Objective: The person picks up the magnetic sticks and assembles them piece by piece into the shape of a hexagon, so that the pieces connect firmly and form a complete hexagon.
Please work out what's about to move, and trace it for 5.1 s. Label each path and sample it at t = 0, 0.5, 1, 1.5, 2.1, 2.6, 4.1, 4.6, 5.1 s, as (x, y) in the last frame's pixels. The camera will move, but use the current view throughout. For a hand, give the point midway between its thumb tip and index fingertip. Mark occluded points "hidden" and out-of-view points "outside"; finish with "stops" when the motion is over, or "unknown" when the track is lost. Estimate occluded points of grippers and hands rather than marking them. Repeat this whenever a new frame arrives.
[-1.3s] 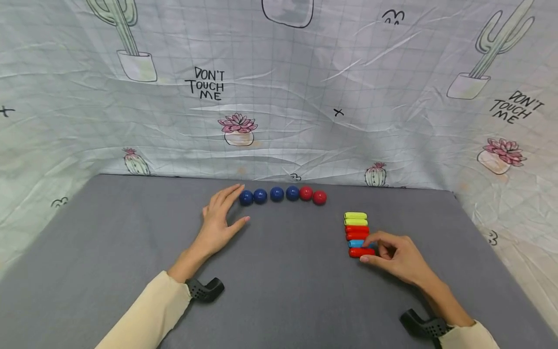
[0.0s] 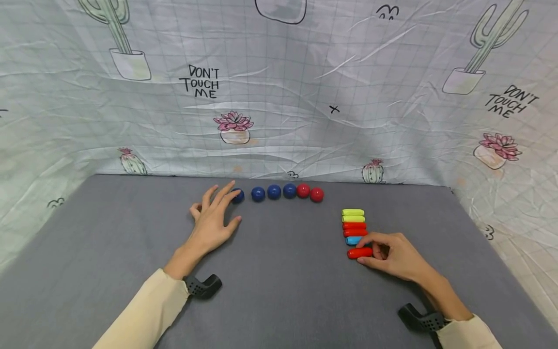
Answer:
dark blue magnetic ball: (238, 196) (234, 200) (229, 201) (244, 214) (264, 232) (269, 241) (260, 248) (254, 246) (251, 249)
red magnetic stick: (359, 253) (359, 254) (358, 249) (345, 241) (314, 233) (297, 241) (276, 234) (271, 232) (270, 236)
left hand: (238, 205) (235, 203) (230, 201) (245, 215) (264, 233) (270, 241) stops
right hand: (358, 256) (358, 256) (360, 251) (344, 245) (310, 237) (294, 243) (281, 225) (308, 194) (311, 196)

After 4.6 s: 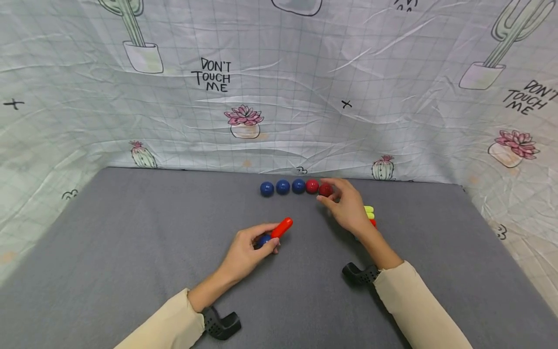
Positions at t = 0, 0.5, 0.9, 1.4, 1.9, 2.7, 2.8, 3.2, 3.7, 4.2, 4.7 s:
dark blue magnetic ball: (264, 241) (262, 243) (262, 244) (261, 245) (260, 245) (260, 248) (259, 249) (258, 266) (254, 268) (253, 275) (254, 275)
red magnetic stick: (282, 228) (281, 232) (282, 232) (281, 234) (280, 233) (278, 240) (277, 241) (272, 243) (266, 249) (264, 256) (263, 256)
red magnetic ball: (325, 189) (324, 194) (324, 196) (314, 208) (302, 221) (294, 230) (291, 232) (285, 230) (279, 229) (277, 232) (273, 229)
right hand: (318, 190) (321, 192) (319, 195) (311, 209) (300, 222) (291, 231) (290, 233) (309, 227) (369, 235) (371, 242) (369, 246)

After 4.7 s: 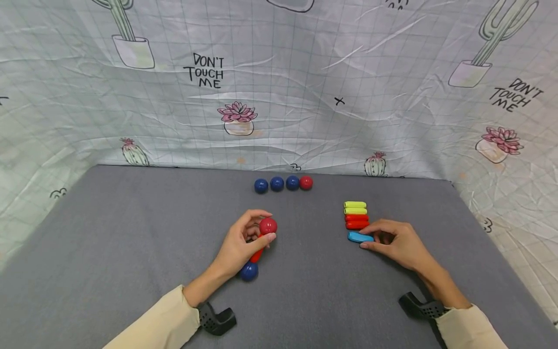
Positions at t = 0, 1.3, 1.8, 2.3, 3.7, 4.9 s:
dark blue magnetic ball: (249, 271) (262, 279) (263, 279) (263, 279) (277, 284) (276, 282)
red magnetic stick: (258, 252) (265, 256) stops
red magnetic ball: (268, 226) (269, 229) (268, 229) (268, 228) (256, 235) (255, 233)
light blue magnetic stick: (360, 238) (307, 222) (297, 223) (287, 224) (272, 220) (273, 218)
right hand: (361, 241) (308, 224) unknown

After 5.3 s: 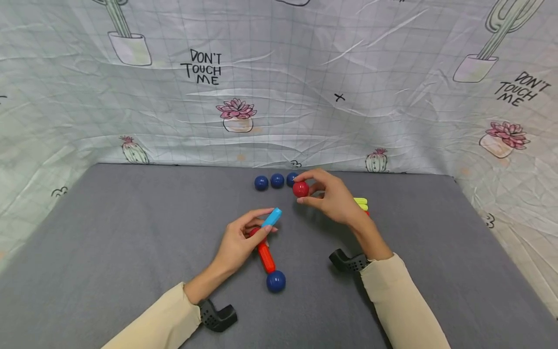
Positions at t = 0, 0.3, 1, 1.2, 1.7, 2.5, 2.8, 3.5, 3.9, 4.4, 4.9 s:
dark blue magnetic ball: (276, 281) (274, 283) (273, 283) (273, 284) (275, 286) (294, 292) stops
red magnetic stick: (266, 257) (265, 258) (264, 259) (264, 258) (266, 261) (276, 274) (275, 276) stops
red magnetic ball: (254, 232) (253, 233) (254, 233) (254, 233) (254, 236) (260, 258) (258, 260) stops
light blue magnetic stick: (272, 218) (273, 219) (272, 220) (272, 220) (273, 221) (266, 237) (266, 238) (263, 243) stops
red magnetic ball: (300, 189) (293, 196) (286, 207) (286, 207) (286, 206) (272, 213) (273, 215) stops
yellow magnetic stick: (360, 201) (360, 201) (360, 201) (360, 201) (360, 201) (360, 201) (358, 200) (354, 199) (354, 199) (353, 195) (325, 193)
right hand: (295, 191) (288, 200) (281, 211) (280, 211) (285, 206) (285, 201) (322, 192) (352, 197) (355, 198) (353, 193) (327, 191)

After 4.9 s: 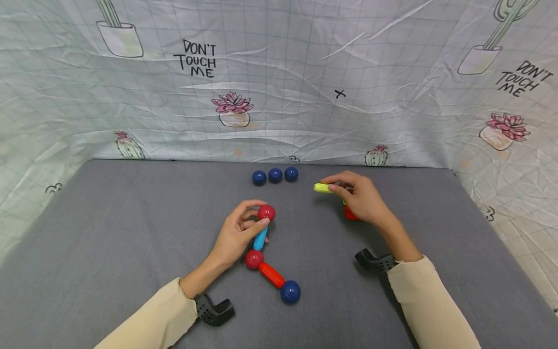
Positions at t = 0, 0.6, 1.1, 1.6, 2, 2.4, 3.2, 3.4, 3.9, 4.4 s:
red magnetic stick: (272, 275) (272, 277) (273, 278) (273, 277) (276, 282) (275, 286) stops
red magnetic ball: (254, 259) (254, 260) (254, 263) (254, 263) (255, 270) (253, 275) (252, 274) (252, 275) (251, 277) (250, 279)
light blue magnetic stick: (261, 238) (261, 239) (261, 240) (260, 242) (258, 248) (255, 252) stops
red magnetic ball: (267, 213) (266, 214) (268, 216) (264, 216) (260, 222) (254, 224) (251, 224) stops
yellow magnetic stick: (323, 188) (297, 203) (286, 213) (285, 212) (279, 214) (276, 215) (272, 214) stops
dark blue magnetic ball: (291, 174) (291, 174) (291, 174) (291, 174) (291, 174) (291, 174) (291, 174) (290, 175) (297, 182) (301, 191)
right hand: (325, 186) (296, 201) (285, 211) (287, 210) (282, 213) (279, 213) (288, 177) (286, 174) (292, 181) (298, 188)

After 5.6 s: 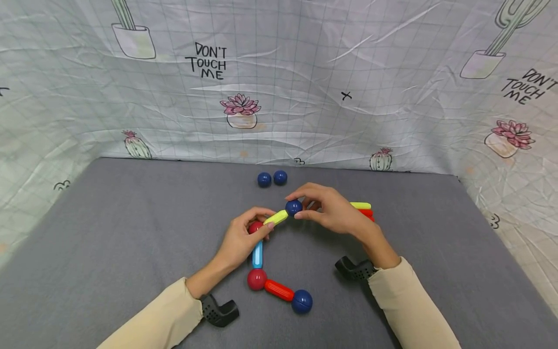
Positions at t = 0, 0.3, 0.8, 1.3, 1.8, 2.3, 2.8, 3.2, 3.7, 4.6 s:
dark blue magnetic ball: (302, 302) (306, 306) (318, 311) stops
red magnetic stick: (279, 290) (283, 295) (293, 306) stops
red magnetic ball: (256, 279) (260, 287) (268, 301) stops
light blue magnetic stick: (258, 255) (259, 261) (263, 273) (261, 275) stops
red magnetic ball: (255, 228) (256, 233) (259, 251) (258, 253) (257, 254) stops
yellow magnetic stick: (276, 218) (276, 221) (272, 230) (271, 230) (271, 231) (270, 231) (269, 232) stops
dark blue magnetic ball: (294, 207) (292, 209) (284, 214) (282, 216) stops
yellow magnetic stick: (361, 206) (361, 206) (361, 206) (359, 205) (358, 205) (357, 205) (351, 195) (331, 197) (308, 210) (297, 218)
right hand: (291, 209) (289, 210) (282, 214) (309, 197) (355, 198) (357, 203) (351, 193) (330, 196) (308, 208) (296, 217)

